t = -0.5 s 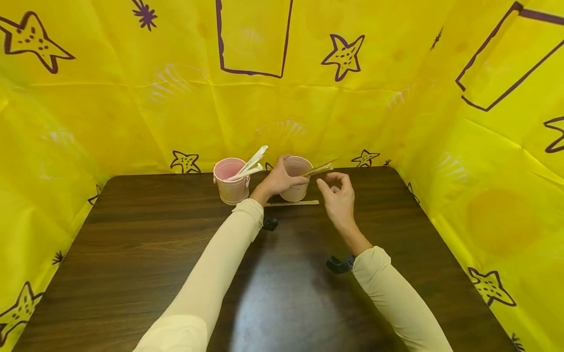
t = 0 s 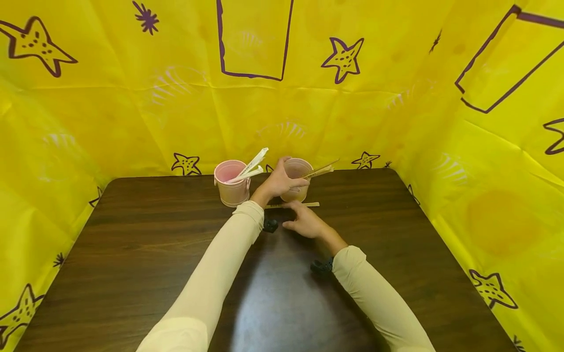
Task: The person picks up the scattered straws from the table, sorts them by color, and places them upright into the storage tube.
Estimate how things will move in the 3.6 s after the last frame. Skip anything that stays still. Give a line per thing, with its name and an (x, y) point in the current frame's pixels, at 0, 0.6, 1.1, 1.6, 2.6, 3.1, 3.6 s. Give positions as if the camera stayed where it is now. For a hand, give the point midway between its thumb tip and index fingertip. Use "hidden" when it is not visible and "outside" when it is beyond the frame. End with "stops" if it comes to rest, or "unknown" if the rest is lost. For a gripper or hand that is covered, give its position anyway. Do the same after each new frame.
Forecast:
brown paper-wrapped straw: (285, 205) (290, 220) (284, 235) (293, 248) (333, 185) (327, 172) (312, 169)
right hand: (279, 216) (274, 228) (277, 241) (283, 253) (330, 187) (326, 173) (308, 163)

